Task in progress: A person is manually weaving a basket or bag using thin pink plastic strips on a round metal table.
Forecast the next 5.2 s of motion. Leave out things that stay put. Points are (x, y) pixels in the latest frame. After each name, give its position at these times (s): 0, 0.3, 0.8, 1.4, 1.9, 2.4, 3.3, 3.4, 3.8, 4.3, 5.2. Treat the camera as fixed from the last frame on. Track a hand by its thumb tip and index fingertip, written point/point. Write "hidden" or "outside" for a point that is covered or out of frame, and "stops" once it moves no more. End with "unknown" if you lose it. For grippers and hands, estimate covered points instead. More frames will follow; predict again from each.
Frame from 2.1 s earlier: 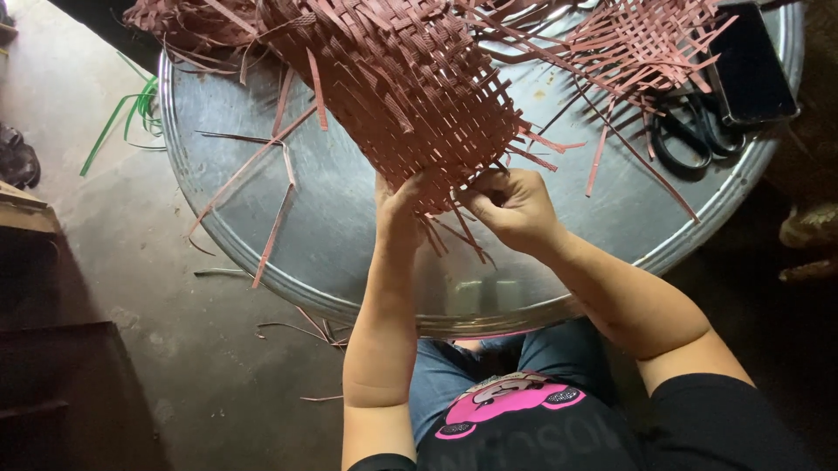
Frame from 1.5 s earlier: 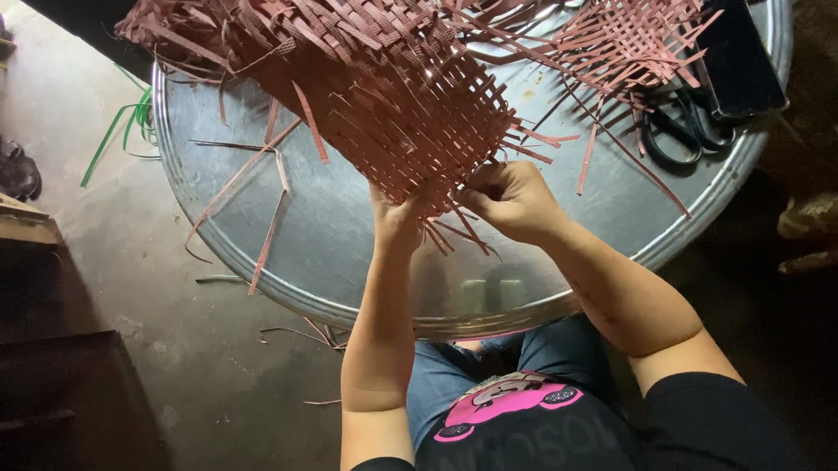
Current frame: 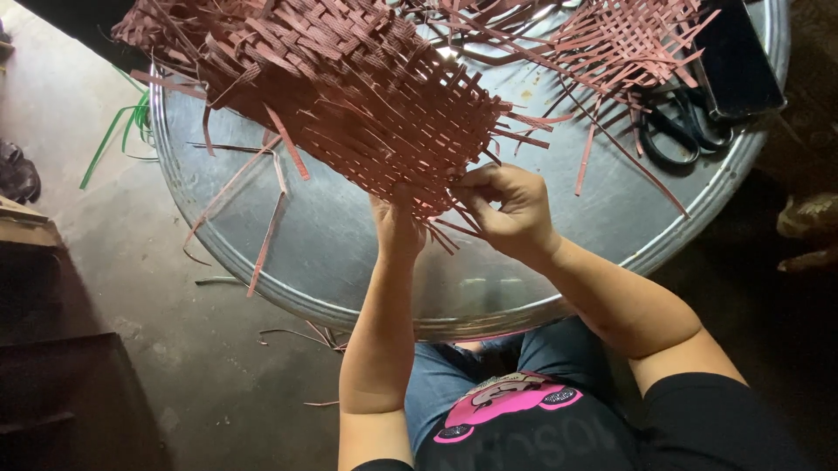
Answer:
pink woven basket: (360, 94) (358, 98) (362, 102) (362, 102) (350, 101) (341, 107) (356, 114) (362, 118) (354, 99) (376, 98) (364, 102)
left hand: (402, 177)/(392, 154) (408, 178)/(396, 154) (442, 186)/(430, 170) (440, 189)/(427, 166) (403, 182)/(390, 156) (402, 186)/(386, 162) (449, 188)/(442, 171) (454, 187)/(446, 171) (422, 181)/(394, 157) (415, 183)/(398, 158) (403, 171)/(404, 166)
right hand: (459, 189)/(459, 186) (463, 189)/(461, 188) (473, 180)/(469, 189) (472, 183)/(470, 189) (464, 185)/(459, 188) (462, 190)/(462, 188) (481, 177)/(471, 189) (482, 178)/(473, 189) (459, 192)/(461, 189) (454, 192)/(459, 192) (497, 203)/(545, 152)

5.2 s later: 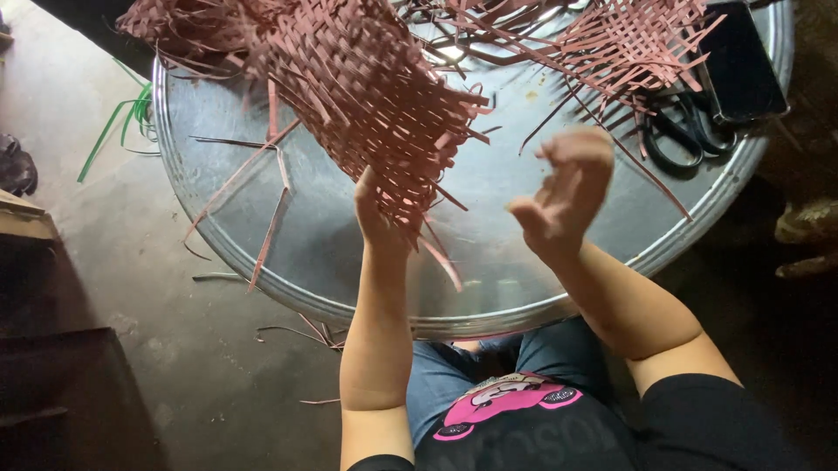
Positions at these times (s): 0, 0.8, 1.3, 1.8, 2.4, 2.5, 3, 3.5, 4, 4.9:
pink woven basket: (369, 99) (411, 96) (407, 96) (405, 95) (333, 108) (337, 109) (334, 109) (346, 109) (370, 109) (363, 120)
left hand: (408, 169)/(408, 165) (422, 175)/(413, 141) (416, 165)/(415, 151) (428, 172)/(418, 154) (350, 146)/(384, 119) (339, 151)/(377, 119) (354, 169)/(378, 121) (353, 171)/(381, 137) (390, 183)/(402, 152) (404, 179)/(401, 147)
right hand: (504, 203)/(553, 153) (450, 200)/(508, 103) (449, 192)/(493, 118) (443, 202)/(472, 142) (437, 223)/(438, 209) (439, 226)/(439, 215) (438, 223)/(437, 207) (454, 207)/(452, 204) (451, 202)/(462, 195) (466, 209)/(466, 199)

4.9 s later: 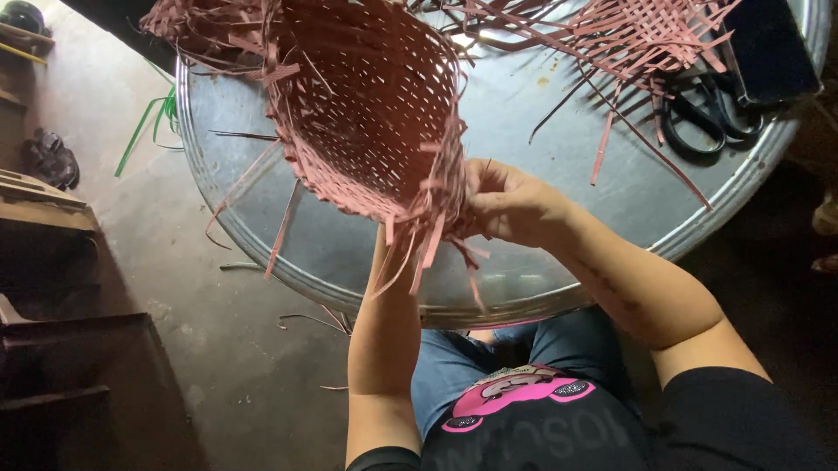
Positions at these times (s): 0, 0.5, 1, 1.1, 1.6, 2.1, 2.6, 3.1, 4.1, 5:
pink woven basket: (372, 115) (444, 71) (395, 129) (399, 127) (411, 125) (408, 136) (397, 153) (408, 133) (403, 139) (390, 132)
left hand: (416, 173)/(413, 141) (362, 168)/(337, 120) (423, 160)/(411, 148) (426, 163)/(412, 146) (429, 154)/(418, 142) (413, 166)/(420, 139) (436, 171)/(449, 141) (443, 177)/(441, 157) (466, 195)/(462, 171) (449, 181)/(462, 157)
right hand: (469, 204)/(470, 194) (495, 141)/(498, 150) (475, 156)/(479, 158) (471, 154)/(479, 153) (477, 149)/(472, 150) (469, 163)/(467, 156) (481, 154)/(484, 150) (490, 154)/(490, 152) (488, 156)/(485, 154) (491, 161)/(491, 159)

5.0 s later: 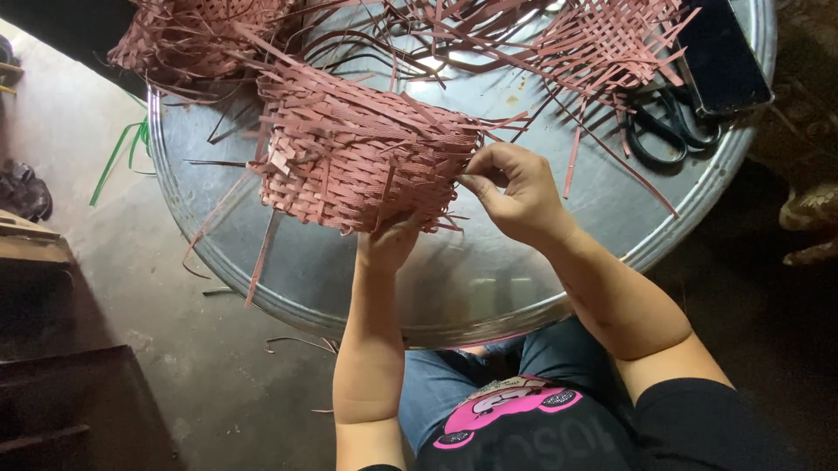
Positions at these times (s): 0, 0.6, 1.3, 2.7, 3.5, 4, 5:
pink woven basket: (364, 152) (377, 152) (380, 156) (390, 161) (374, 159) (374, 158) (356, 156)
left hand: (424, 196)/(435, 173) (415, 211)/(403, 162) (452, 200)/(442, 172) (435, 203)/(435, 180) (437, 206)/(428, 176) (427, 215)/(416, 188) (419, 220)/(420, 200)
right hand: (463, 175)/(463, 173) (461, 175)/(485, 174) (456, 170)/(476, 164) (456, 169)/(463, 170) (464, 170)/(469, 174) (448, 174)/(458, 174) (445, 189)/(450, 178)

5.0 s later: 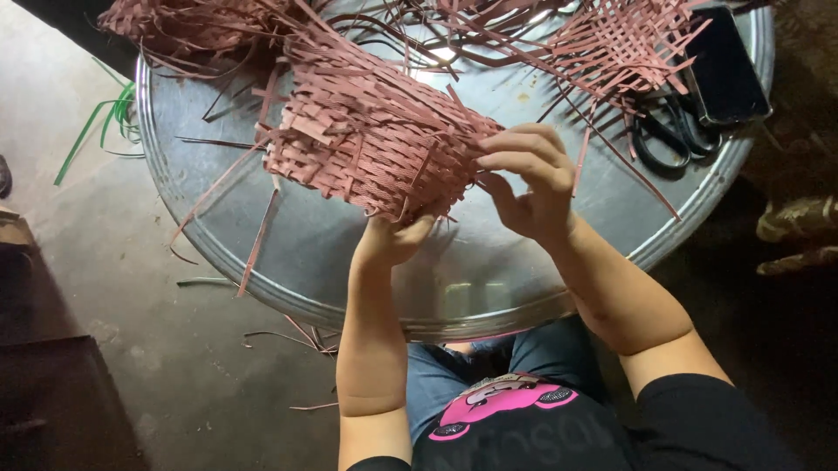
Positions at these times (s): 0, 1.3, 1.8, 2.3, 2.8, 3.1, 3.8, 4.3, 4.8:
pink woven basket: (377, 139) (404, 153) (409, 165) (405, 166) (417, 141) (432, 151) (354, 134) (363, 130) (359, 127)
left hand: (432, 210)/(435, 190) (453, 231)/(454, 220) (449, 218)/(446, 184) (421, 197)/(426, 182) (461, 199)/(461, 195) (467, 216)/(469, 211) (353, 160)/(351, 139) (349, 183)/(358, 140) (355, 177)/(348, 129)
right hand: (474, 176)/(478, 165) (477, 170)/(473, 180) (472, 189)/(472, 178) (463, 187)/(463, 173) (478, 157)/(481, 158) (484, 161)/(486, 162) (478, 212)/(482, 217) (422, 233)/(424, 229) (451, 220)/(449, 200)

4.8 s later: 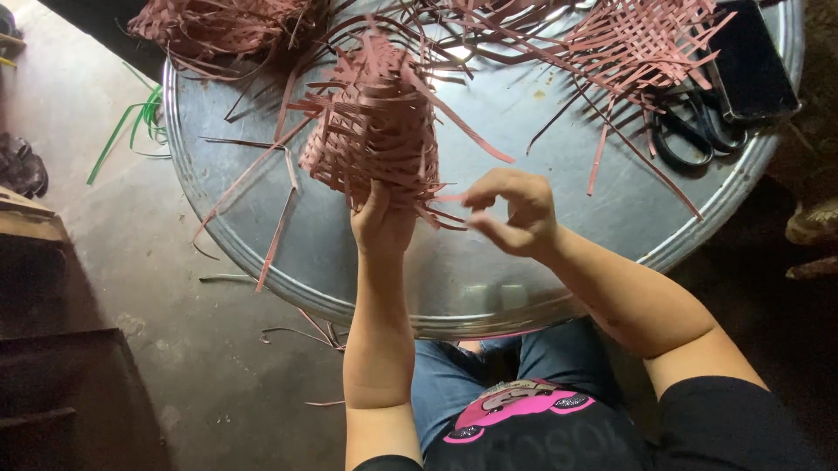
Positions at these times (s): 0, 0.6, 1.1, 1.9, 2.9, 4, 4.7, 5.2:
pink woven basket: (375, 128) (407, 130) (405, 132) (402, 123) (394, 133) (397, 132) (401, 134) (414, 137)
left hand: (370, 178)/(364, 131) (440, 173)/(430, 154) (452, 182)/(439, 163) (458, 188)/(447, 167) (439, 181)/(432, 168) (461, 192)/(453, 175) (470, 203)/(468, 188) (455, 189)/(446, 177)
right hand: (464, 220)/(462, 200) (483, 187)/(460, 170) (472, 181)/(464, 178) (463, 179)/(465, 173) (474, 178)/(474, 165) (463, 174)/(475, 173) (468, 177)/(480, 174) (466, 186)/(482, 179)

